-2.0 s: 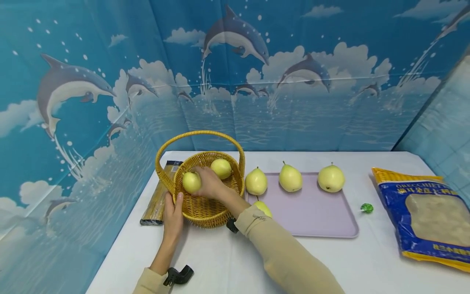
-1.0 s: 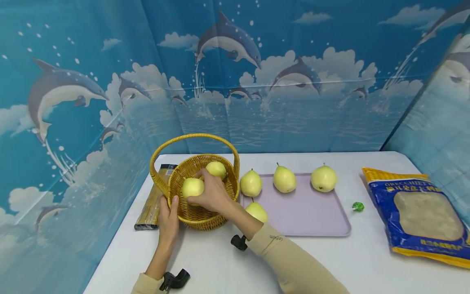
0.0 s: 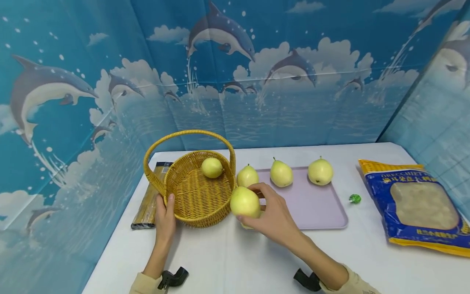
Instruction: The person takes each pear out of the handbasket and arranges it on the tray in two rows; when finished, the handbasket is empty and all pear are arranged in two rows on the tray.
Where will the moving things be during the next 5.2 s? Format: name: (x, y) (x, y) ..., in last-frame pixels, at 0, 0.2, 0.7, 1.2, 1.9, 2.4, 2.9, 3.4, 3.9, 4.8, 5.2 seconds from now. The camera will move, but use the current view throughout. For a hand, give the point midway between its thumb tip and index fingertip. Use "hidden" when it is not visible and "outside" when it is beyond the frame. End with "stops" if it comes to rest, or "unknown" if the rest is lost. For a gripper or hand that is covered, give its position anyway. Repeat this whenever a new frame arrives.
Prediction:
yellow-green pear: (245, 203) (267, 204) (289, 208) (291, 212) stops
yellow-green pear: (211, 167) (211, 167) (211, 167) (211, 167) (211, 167) (211, 167) (211, 167) (211, 167) (211, 167) (211, 167) (201, 173)
right hand: (250, 202) (272, 202) (294, 206) (296, 209) (303, 194) (305, 191) (304, 191) (304, 189) (277, 182) (212, 169) (205, 165)

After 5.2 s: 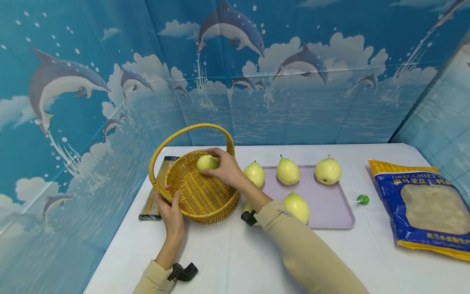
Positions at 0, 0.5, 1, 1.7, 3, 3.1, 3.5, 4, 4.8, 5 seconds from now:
yellow-green pear: (208, 165) (208, 169) (213, 177) (210, 185) (239, 189) (245, 191) (289, 190) (335, 203) (342, 208) (343, 208)
right hand: (211, 160) (212, 166) (211, 177) (213, 181) (239, 187) (245, 188) (290, 183) (336, 195) (345, 201) (346, 200)

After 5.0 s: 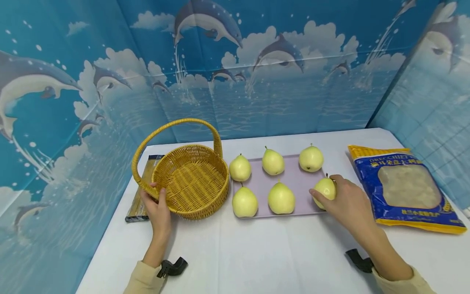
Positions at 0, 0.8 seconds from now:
yellow wicker basket: (191, 182) (193, 170)
left hand: (166, 185) (168, 166)
right hand: (328, 185) (335, 177)

